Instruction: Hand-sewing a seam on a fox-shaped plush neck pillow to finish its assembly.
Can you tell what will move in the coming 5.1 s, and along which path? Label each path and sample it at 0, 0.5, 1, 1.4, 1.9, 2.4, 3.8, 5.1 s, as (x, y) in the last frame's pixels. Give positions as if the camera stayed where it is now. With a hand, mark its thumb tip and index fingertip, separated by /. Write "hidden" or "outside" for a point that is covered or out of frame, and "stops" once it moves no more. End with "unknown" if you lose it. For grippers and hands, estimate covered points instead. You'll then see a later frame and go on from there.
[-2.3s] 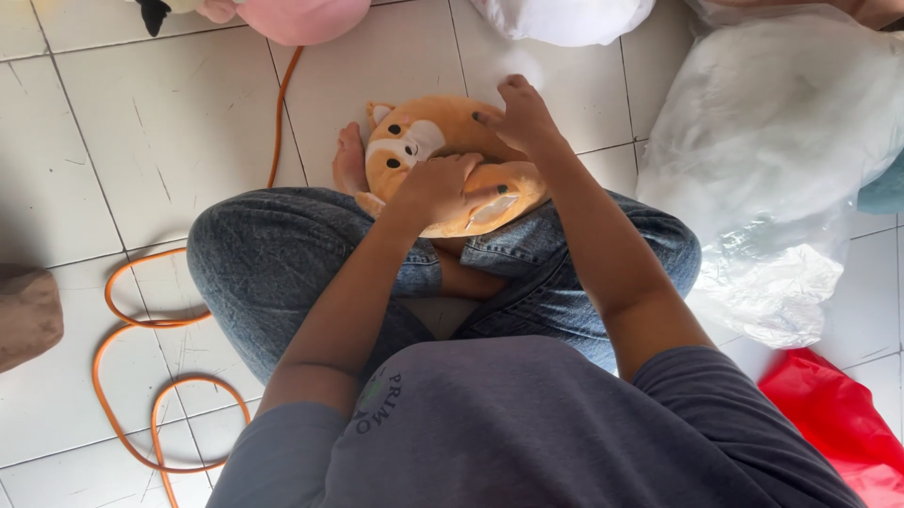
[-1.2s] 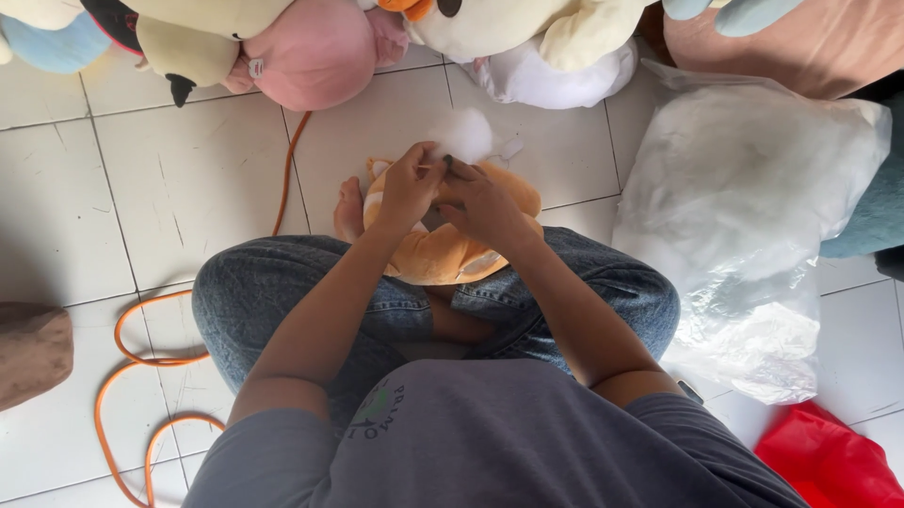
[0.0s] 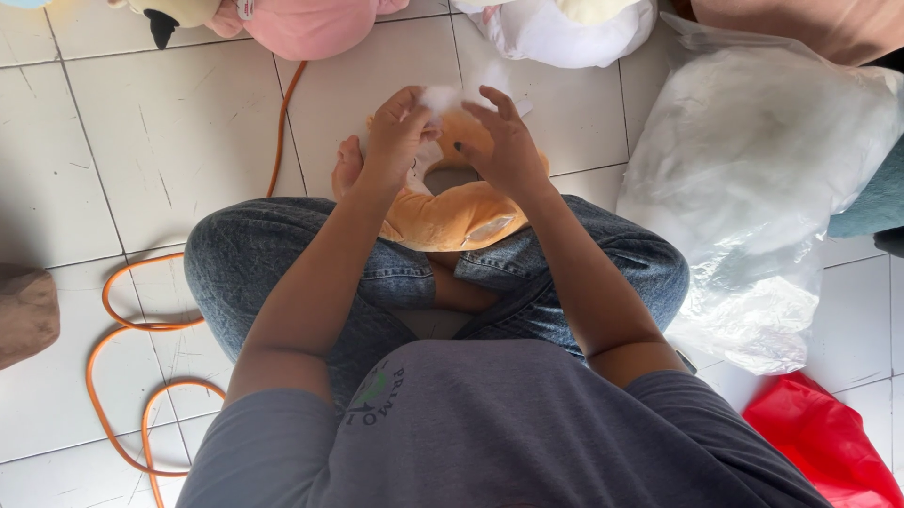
small tuft of white stuffing: (438, 100) (467, 127) (469, 118) (460, 121) (472, 113) (459, 125) (394, 114) (459, 117)
left hand: (432, 112)/(438, 105) (445, 136)/(456, 130) (455, 123)/(456, 118) (459, 122)/(453, 127) (452, 113)/(445, 123) (446, 126)/(449, 123) (375, 67)/(386, 104) (461, 121)/(467, 116)
right hand: (462, 146)/(466, 101) (489, 120)/(481, 111) (494, 115)/(484, 107) (477, 126)/(467, 118) (518, 98)/(513, 95) (477, 125)/(467, 122) (543, 83)/(538, 76) (465, 119)/(462, 114)

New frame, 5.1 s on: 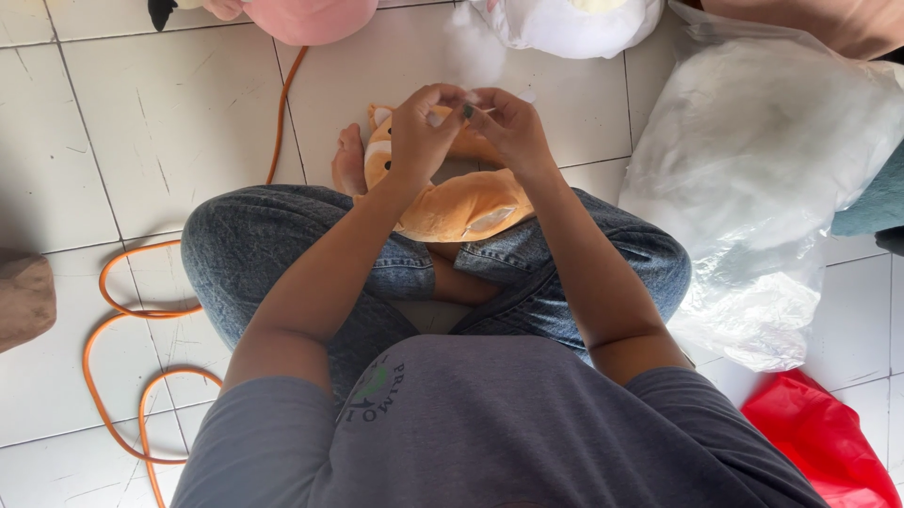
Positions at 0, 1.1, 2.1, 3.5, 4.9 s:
left hand: (465, 108)/(471, 103) (467, 97)/(469, 99) (463, 106)/(479, 97) (468, 101)/(464, 83) (475, 104)/(475, 89)

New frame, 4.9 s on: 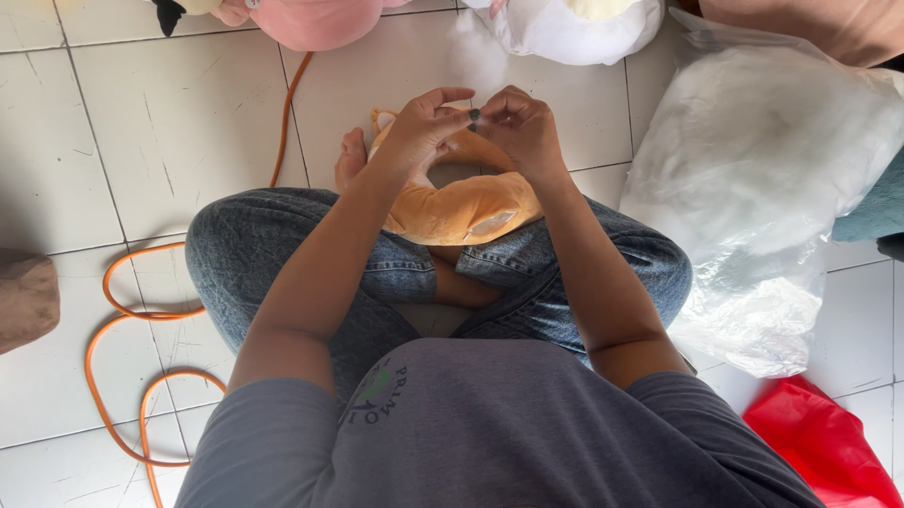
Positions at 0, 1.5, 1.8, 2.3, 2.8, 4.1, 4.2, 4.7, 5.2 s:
small tuft of white stuffing: (473, 113) (482, 104) (480, 104) (478, 103) (481, 100) (480, 103) (472, 103) (473, 113) (513, 120)
left hand: (476, 111)/(476, 95) (476, 104)/(478, 109) (476, 108)/(484, 95) (480, 105)/(488, 112) (470, 101)/(486, 99) (473, 104)/(487, 107) (473, 104)/(479, 101) (472, 109)/(476, 113) (482, 190)/(460, 174)
right hand: (474, 122)/(479, 118) (490, 101)/(489, 101) (484, 102)/(485, 107) (481, 103)/(478, 91) (496, 94)/(495, 96) (488, 99)/(484, 97) (481, 104)/(479, 100) (478, 115)/(482, 113) (493, 111)/(485, 111)

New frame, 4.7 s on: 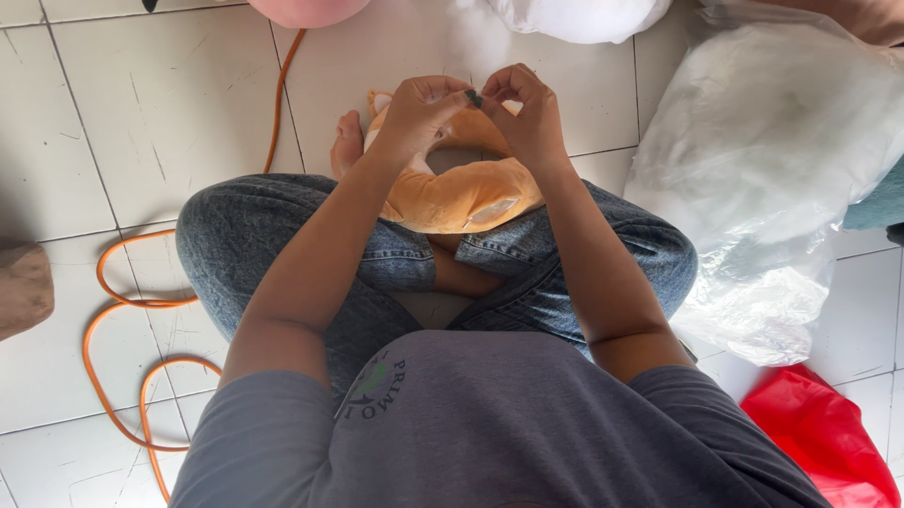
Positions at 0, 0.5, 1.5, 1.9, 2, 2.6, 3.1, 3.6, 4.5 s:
orange fox plush neck pillow: (458, 165) (451, 162) (451, 154) (449, 155) (449, 155) (452, 155) (449, 148) (450, 153) (457, 158)
small tuft of white stuffing: (475, 96) (516, 103) hidden hidden hidden hidden hidden hidden hidden
left hand: (473, 92)/(477, 96) (482, 177)/(460, 161) (441, 199)/(440, 177) (440, 202)/(450, 165) (438, 200)/(448, 165) (433, 206)/(431, 185) (458, 219)/(475, 155) (458, 200)/(464, 213) (448, 72)/(467, 96)
right hand: (479, 98)/(484, 97) (495, 94)/(487, 94) (504, 158)/(485, 145) (505, 170)/(491, 156) (504, 178)/(492, 153) (490, 184)/(483, 161) (517, 161)/(497, 148) (493, 209)/(491, 207) (474, 149)/(458, 135)

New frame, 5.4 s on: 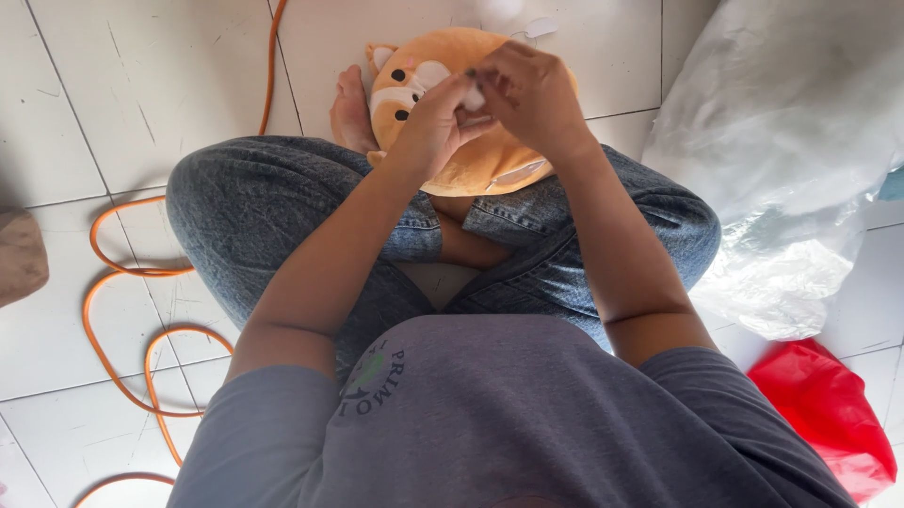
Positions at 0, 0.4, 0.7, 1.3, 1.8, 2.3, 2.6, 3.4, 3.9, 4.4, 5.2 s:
small tuft of white stuffing: (473, 97) (494, 76) (487, 86) (495, 79) (495, 79) (494, 76) (503, 71) (490, 91) (498, 87) (492, 88) (543, 65)
left hand: (471, 67)/(489, 75) (477, 88)/(472, 84) (470, 88)/(467, 86) (469, 81)/(469, 87) (472, 88)/(472, 87) (472, 90)/(473, 89) (474, 94)/(473, 92) (483, 95)/(475, 91) (483, 101)/(478, 91) (484, 98)/(478, 87) (476, 86)/(481, 84)
right hand: (484, 78)/(477, 81) (527, 57)/(519, 51) (500, 82)/(495, 75) (496, 95)/(484, 68) (496, 90)/(486, 67) (495, 88)/(488, 67) (545, 51)/(533, 44) (497, 96)/(485, 82) (497, 88)/(487, 80) (503, 93)/(481, 70) (530, 71)/(521, 68)

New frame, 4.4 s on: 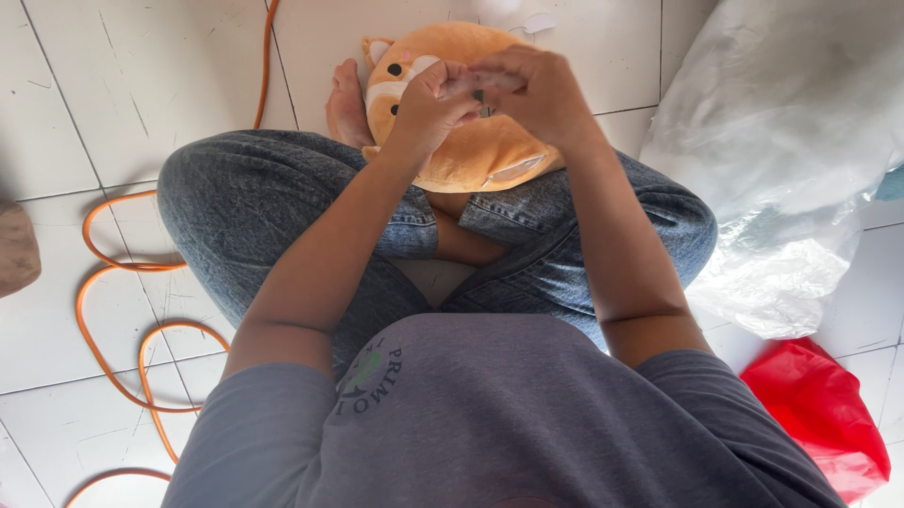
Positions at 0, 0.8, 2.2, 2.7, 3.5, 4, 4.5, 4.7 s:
small tuft of white stuffing: (487, 83) (539, 60) hidden hidden (482, 77) (487, 72) (474, 73) (472, 76)
left hand: (479, 94)/(474, 82) (471, 82)/(477, 79) (435, 70)/(462, 58) (429, 71)/(458, 60) (468, 72)/(480, 64) (486, 76)/(492, 76) (471, 74)/(469, 77) (469, 75)/(465, 81)
right hand: (498, 88)/(476, 65) (526, 67)/(517, 63) (590, 50)/(573, 28) outside/(560, 33) (497, 76)/(504, 44) (492, 88)/(483, 65) (475, 95)/(468, 49) (488, 86)/(465, 66)

